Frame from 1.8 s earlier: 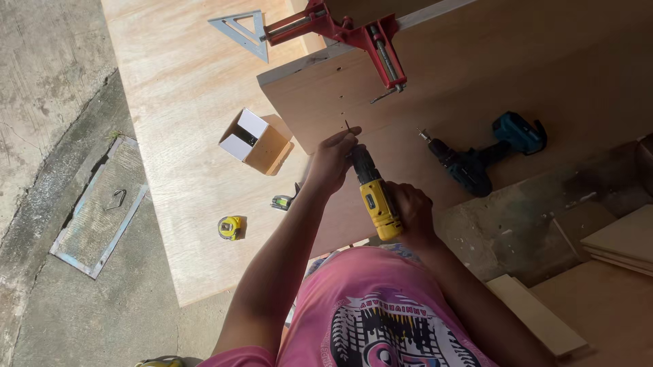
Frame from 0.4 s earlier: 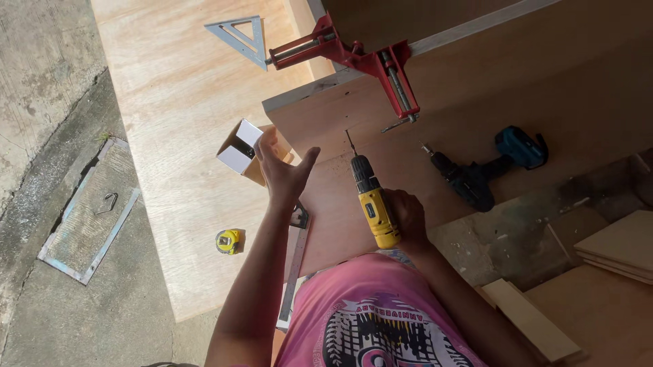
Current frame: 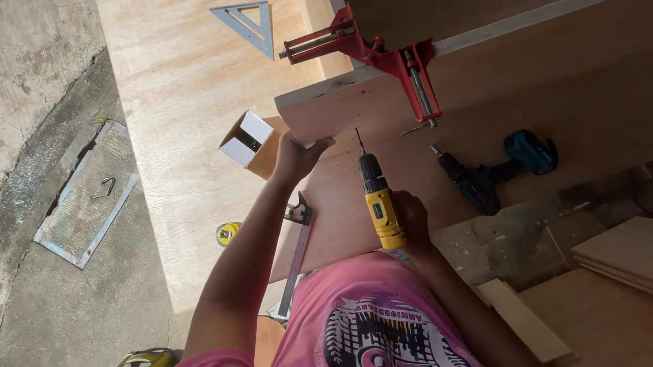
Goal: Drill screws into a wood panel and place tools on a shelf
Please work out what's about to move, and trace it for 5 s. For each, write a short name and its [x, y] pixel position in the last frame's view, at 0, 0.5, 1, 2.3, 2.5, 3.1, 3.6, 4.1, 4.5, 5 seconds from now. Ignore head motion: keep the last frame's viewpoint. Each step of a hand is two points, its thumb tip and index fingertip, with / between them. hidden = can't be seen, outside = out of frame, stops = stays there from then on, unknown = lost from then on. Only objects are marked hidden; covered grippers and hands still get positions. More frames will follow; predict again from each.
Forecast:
yellow cordless drill: [382, 212] [381, 208] [380, 205] [380, 197] [380, 213] [341, 229] [366, 255] [357, 279] [244, 335] [51, 313]
teal cordless drill: [490, 178] [490, 178] [490, 178] [490, 178] [490, 178] [490, 178] [480, 177] [465, 193] [352, 265] [204, 249]
left hand: [335, 141]/[324, 136] [334, 141]/[325, 136] [335, 141]/[325, 134] [335, 141]/[325, 133] [318, 159]/[300, 145] [350, 261]/[340, 227] [367, 254]/[359, 249] [367, 281]/[352, 272] [272, 337]/[261, 312] [100, 322]/[109, 298]
right hand: [382, 193]/[396, 190] [374, 205]/[385, 200] [373, 205]/[385, 191] [381, 194]/[386, 188] [387, 213]/[389, 204] [355, 243]/[355, 212] [475, 193]/[463, 172] [482, 200]/[458, 174] [347, 269]/[334, 244] [209, 252]/[178, 226]

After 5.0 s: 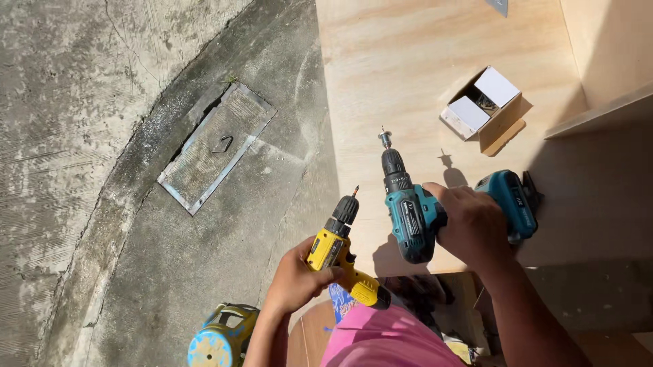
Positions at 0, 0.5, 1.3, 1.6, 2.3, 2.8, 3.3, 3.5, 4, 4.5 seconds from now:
yellow cordless drill: [333, 251] [258, 134] outside outside outside outside outside stops
teal cordless drill: [420, 218] [361, 126] outside outside outside outside outside outside outside outside
left hand: [341, 273]/[343, 249] [265, 158]/[273, 146] outside outside outside outside outside outside outside outside
right hand: [450, 223]/[427, 185] [378, 134]/[373, 100] outside outside outside outside outside outside outside outside

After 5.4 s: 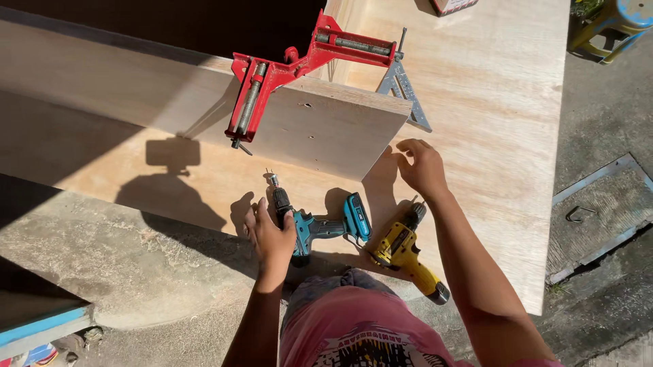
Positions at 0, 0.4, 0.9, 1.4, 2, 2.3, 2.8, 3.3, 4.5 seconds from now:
gray metal triangular speed square: [402, 90] [399, 88] [449, 185] [341, 120] [327, 125] [335, 122] [329, 117] [318, 126] [339, 119]
left hand: [287, 215]/[261, 199] [338, 204]/[324, 182] [320, 202]/[312, 184] [280, 189]/[278, 167] [294, 150]/[288, 155] [316, 118]/[288, 126] [313, 115]/[274, 131] [316, 117]/[288, 118] [323, 115]/[270, 131]
right hand: [396, 157]/[398, 147] [398, 134]/[402, 122] [465, 204]/[471, 202] [390, 100]/[387, 92] [376, 105]/[358, 89] [389, 102]/[380, 102] [380, 92]/[348, 78] [336, 141]/[354, 124] [316, 236]/[320, 211]

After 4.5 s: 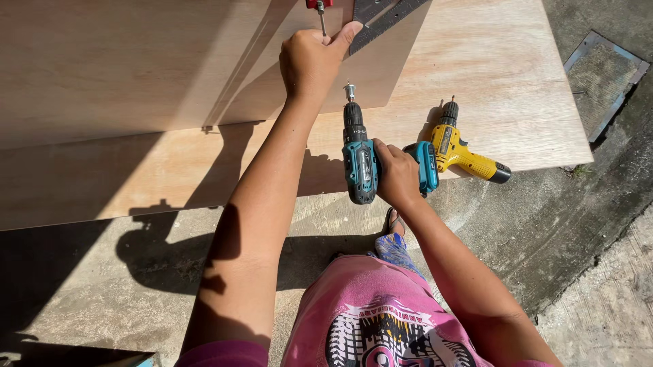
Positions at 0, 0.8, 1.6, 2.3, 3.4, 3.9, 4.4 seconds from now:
teal cordless drill: [365, 168] [365, 162] [374, 158] [371, 159] [366, 157] stops
gray metal triangular speed square: [380, 18] [381, 19] [385, 17] [376, 25] outside stops
left hand: [359, 27]/[314, 60] [358, 28]/[311, 60] [362, 29]/[334, 59] [361, 29]/[322, 66] unknown
right hand: [377, 166]/[373, 139] [374, 161]/[374, 132] [364, 161]/[365, 143] [369, 155]/[369, 143] [362, 156]/[368, 147] [364, 153]/[368, 140] [368, 147]/[371, 147]

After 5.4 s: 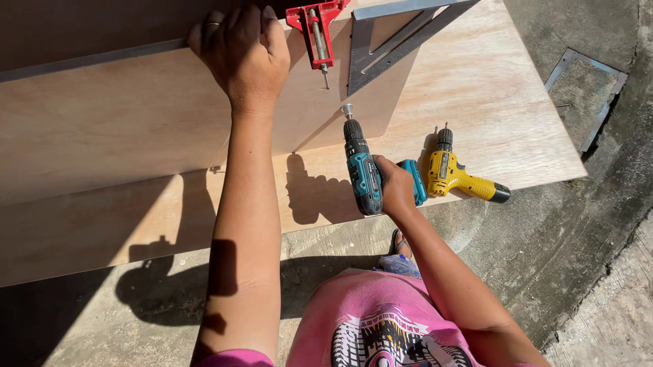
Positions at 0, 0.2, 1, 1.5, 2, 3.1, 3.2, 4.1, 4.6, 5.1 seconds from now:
yellow cordless drill: [449, 174] [449, 174] [449, 174] [449, 174] [454, 169] [601, 78] [598, 68] outside outside outside
teal cordless drill: [366, 179] [365, 178] [353, 206] [326, 207] [328, 196] [337, 199] stops
left hand: [262, 14]/[261, 37] [270, 19]/[268, 29] [283, 63]/[263, 26] [319, 212]/[310, 198] [326, 206]/[315, 193] [518, 144]/[502, 150] [515, 131]/[498, 138] outside outside outside
right hand: [368, 175]/[368, 167] [369, 174]/[370, 168] [357, 209]/[354, 192] [336, 200]/[318, 192] [419, 186]/[415, 166] [610, 91]/[606, 91] [614, 79]/[611, 79] outside outside outside

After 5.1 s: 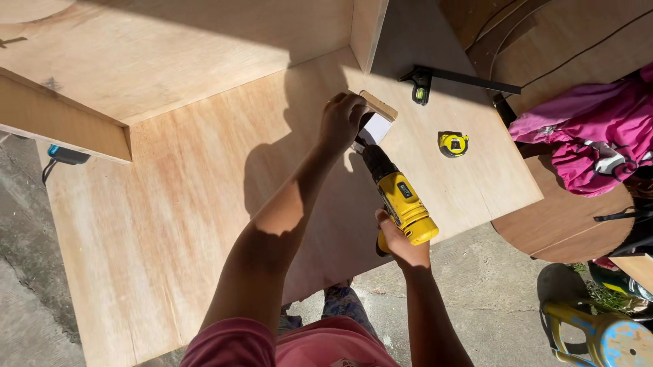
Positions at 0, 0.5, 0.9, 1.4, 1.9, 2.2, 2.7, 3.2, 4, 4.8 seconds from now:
yellow cordless drill: [404, 201] [277, 277] outside [41, 345] [11, 309] outside outside [6, 151] [8, 137] [27, 136]
small black screw: hidden hidden hidden outside outside outside [13, 120] [78, 105] [93, 98] [78, 93]
left hand: [363, 105]/[364, 106] [226, 284]/[230, 277] outside outside outside outside [6, 128]/[26, 130] [65, 109]/[87, 111] [79, 101]/[105, 102] [66, 96]/[88, 101]
right hand: [380, 207]/[380, 211] [260, 289]/[267, 293] outside [36, 352]/[41, 325] [10, 305]/[14, 283] outside outside [1, 162]/[8, 153] [4, 148]/[4, 137] [22, 144]/[20, 139]

